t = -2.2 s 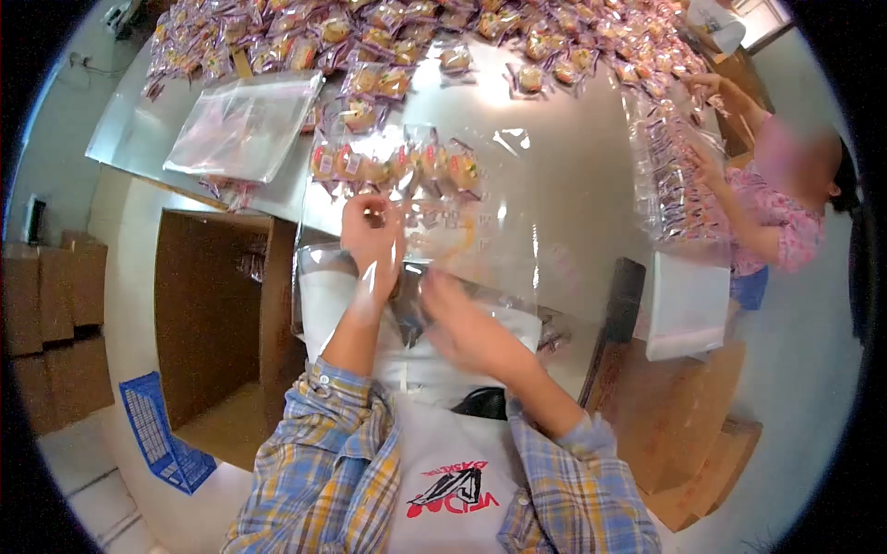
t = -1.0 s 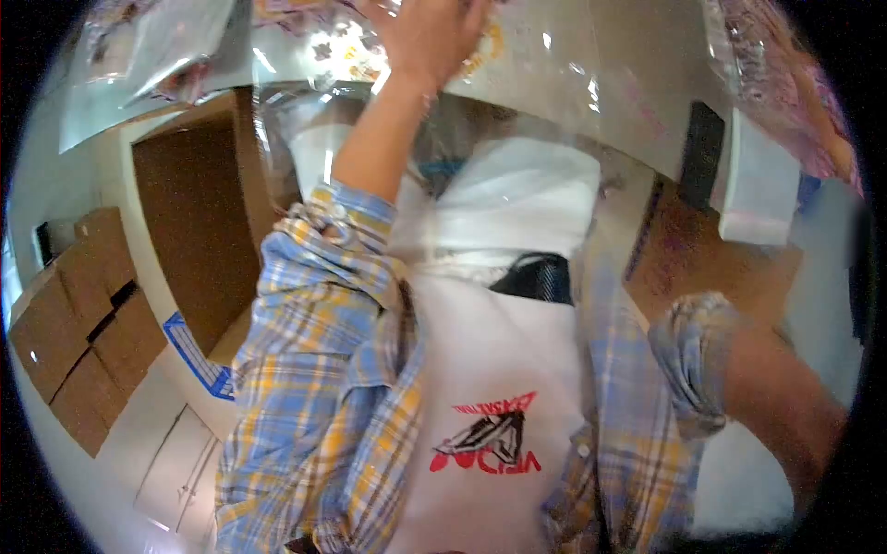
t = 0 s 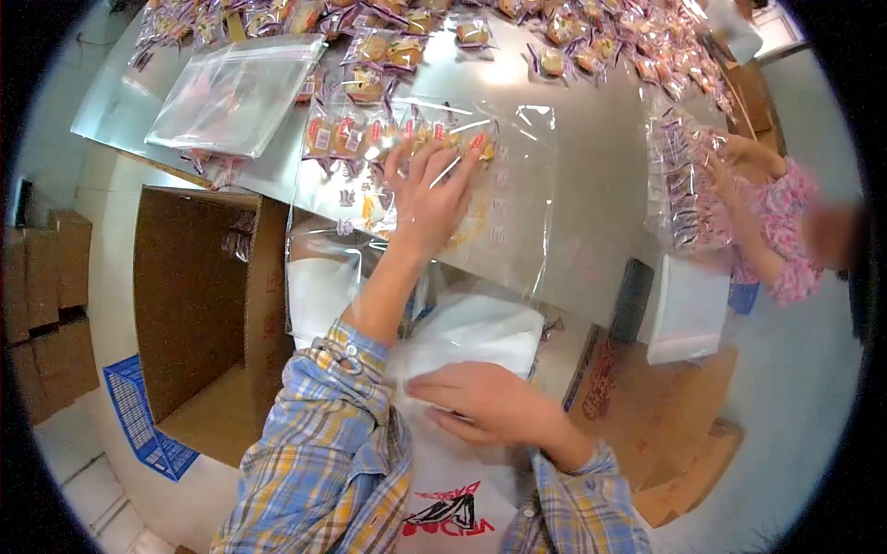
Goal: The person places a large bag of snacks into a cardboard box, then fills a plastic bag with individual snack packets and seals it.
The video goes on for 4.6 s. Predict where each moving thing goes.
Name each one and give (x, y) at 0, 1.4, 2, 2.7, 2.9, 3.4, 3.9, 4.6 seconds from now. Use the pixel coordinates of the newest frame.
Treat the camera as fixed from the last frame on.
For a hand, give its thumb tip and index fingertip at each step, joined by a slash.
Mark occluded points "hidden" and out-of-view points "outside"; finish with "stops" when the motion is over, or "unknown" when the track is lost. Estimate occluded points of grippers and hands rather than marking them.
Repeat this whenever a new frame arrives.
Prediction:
clear printed plastic bag with snack packets: (423, 222) (427, 212) (406, 204) (423, 199) (423, 202) (419, 202) (414, 204) (424, 215)
purple-edged snack packet: (471, 33) (471, 33) (473, 32) (545, 63) (520, 71) (484, 73) (564, 163) (456, 322)
purple-edged snack packet: (550, 62) (550, 62) (545, 60) (540, 58) (538, 58) (487, 64) (569, 154) (461, 320)
right hand: (439, 417)/(412, 388) (437, 354)/(417, 335) (476, 24)/(504, 11) (558, 41)/(567, 19) (527, 53)/(536, 41) (475, 82)/(487, 50) (609, 133)/(560, 98) (440, 331)/(464, 269)

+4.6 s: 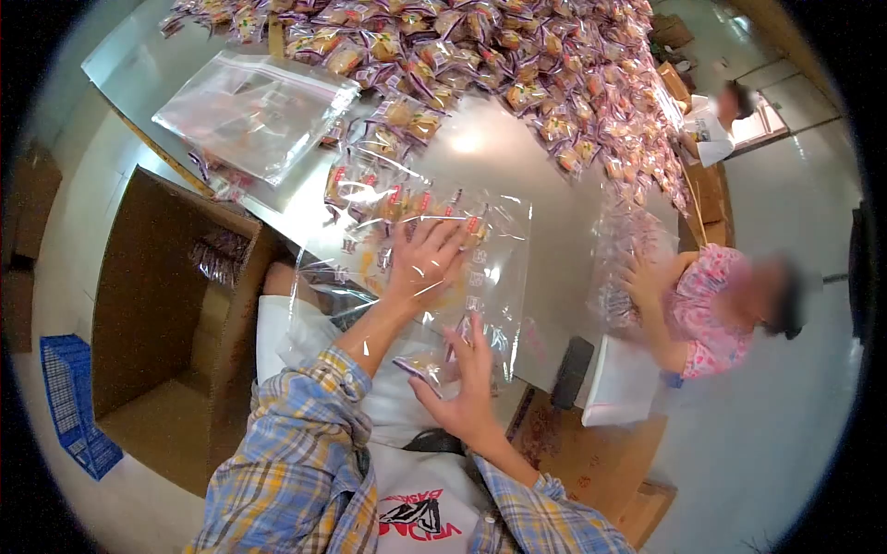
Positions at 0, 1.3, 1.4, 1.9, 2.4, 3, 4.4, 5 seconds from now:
clear printed plastic bag with snack packets: (413, 277) (412, 270) (414, 269) (419, 269) (423, 262) (426, 263) stops
purple-edged snack packet: (430, 370) (497, 282) (500, 282) (476, 286) (478, 300) (470, 309) (465, 306) (501, 290)
purple-edged snack packet: (437, 368) (499, 272) (502, 274) (470, 271) (485, 248) (479, 251) (481, 241) (481, 236)
left hand: (460, 253)/(466, 227) (462, 266)/(466, 228) (462, 269)/(469, 230) (466, 267)/(472, 236) (464, 267)/(465, 231) (463, 275)/(462, 233) (461, 261)/(466, 243) (465, 269)/(474, 254)
right hand: (419, 375)/(449, 328) (525, 289)/(508, 268) (491, 286)/(503, 263) (459, 292)/(503, 274) (446, 298)/(495, 277) (442, 307)/(484, 284) (437, 312)/(478, 277) (478, 287)/(512, 277)

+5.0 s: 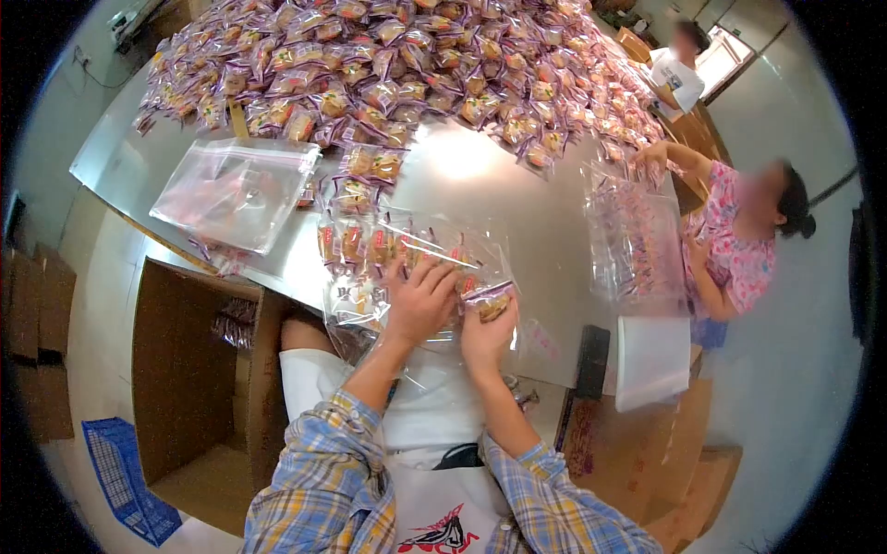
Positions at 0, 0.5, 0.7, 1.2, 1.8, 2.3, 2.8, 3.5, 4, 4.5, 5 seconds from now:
purple-edged snack packet: (489, 301) (481, 305) (476, 313) (459, 320) (456, 326) (462, 318) (469, 293) (478, 281) (483, 271) (487, 261) (491, 251)
left hand: (452, 289)/(456, 273) (458, 309)/(464, 274) (454, 303)/(459, 273) (449, 293)/(453, 278) (446, 293)/(455, 277) (457, 295)/(460, 266) (451, 300)/(459, 272) (465, 319)/(483, 283) (470, 304)/(489, 274) (482, 283)/(487, 252) (464, 277)/(475, 246)
right hand: (470, 303)/(501, 285) (448, 303)/(476, 292) (444, 309)/(490, 297) (436, 320)/(479, 295) (441, 345)/(473, 297) (459, 336)/(476, 298) (469, 329)/(487, 305) (467, 316)/(490, 287) (501, 358)/(523, 337) (497, 369)/(502, 365) (507, 364)/(513, 359)

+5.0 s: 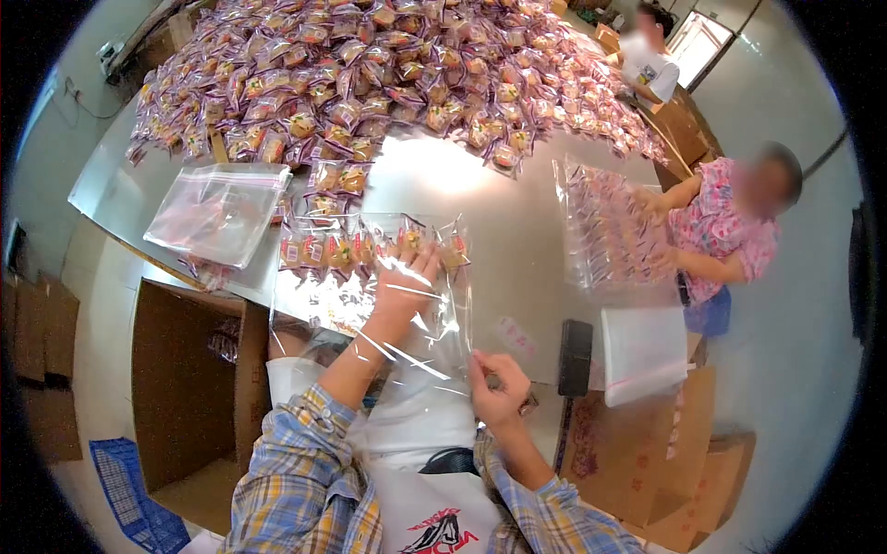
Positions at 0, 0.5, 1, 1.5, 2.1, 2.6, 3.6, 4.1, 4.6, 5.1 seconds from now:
left hand: (428, 278)/(435, 247) (435, 270)/(435, 232) (456, 267)/(452, 237) (435, 287)/(402, 238) (399, 259)/(399, 224) (401, 265)/(394, 235) (388, 271)/(388, 250) (388, 273)/(392, 249) (387, 274)/(386, 256) (394, 276)/(401, 254)
right hand: (471, 361)/(476, 354) (462, 367)/(465, 358) (461, 376)/(464, 368) (469, 380)/(472, 371) (465, 376)/(468, 369) (483, 362)/(486, 355) (412, 394)/(412, 371) (402, 262)/(400, 231) (417, 260)/(423, 236) (416, 263)/(416, 235)

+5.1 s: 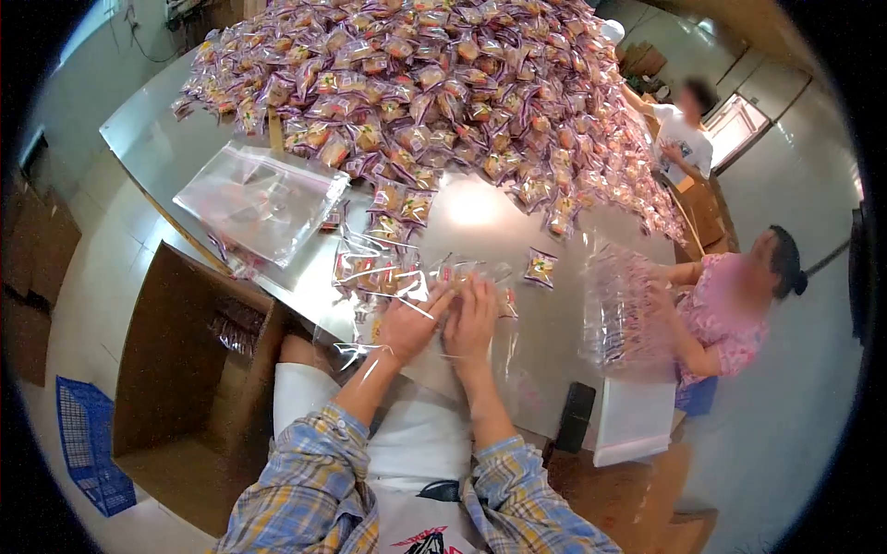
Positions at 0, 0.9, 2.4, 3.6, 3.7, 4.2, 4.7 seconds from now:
clear printed plastic bag with snack packets: (423, 330) (418, 321) (419, 324) (416, 318) (415, 316) (407, 313) (404, 314)
handful of purple-edged snack packets: (541, 267) (541, 267) (541, 267) (530, 256) (513, 243) (395, 186) (398, 196)
left hand: (436, 314)/(447, 295) (433, 306)/(442, 279) (433, 306)/(441, 279) (432, 312)/(432, 294) (434, 310)/(440, 289) (432, 310)/(435, 281) (440, 311)/(438, 278)
right hand: (458, 306)/(466, 280) (455, 304)/(463, 285) (464, 318)/(488, 300) (518, 263)/(529, 246) (505, 247)/(514, 230) (381, 201)/(382, 172) (390, 221)/(404, 176)

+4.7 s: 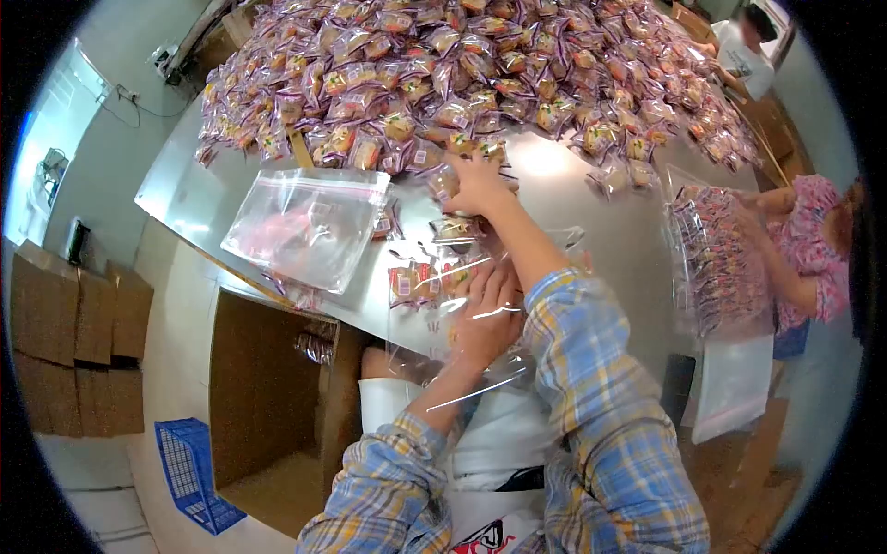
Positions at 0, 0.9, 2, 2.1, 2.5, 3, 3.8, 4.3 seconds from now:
clear printed plastic bag with snack packets: (478, 316) (489, 326) (496, 334) (495, 338) (498, 339) (490, 337) (485, 341) (483, 341)
handful of purple-edged snack packets: (448, 181) (577, 175) (641, 294) stops
left hand: (519, 305)/(509, 270) (511, 306)/(514, 270) (508, 311)/(513, 274) (504, 310)/(510, 272) (462, 313)/(443, 297) (455, 298)/(428, 286) (435, 300)/(401, 283) (428, 300)/(405, 282)
right hand: (446, 212)/(448, 157) (566, 195)/(577, 155) (620, 298)/(656, 280) stops

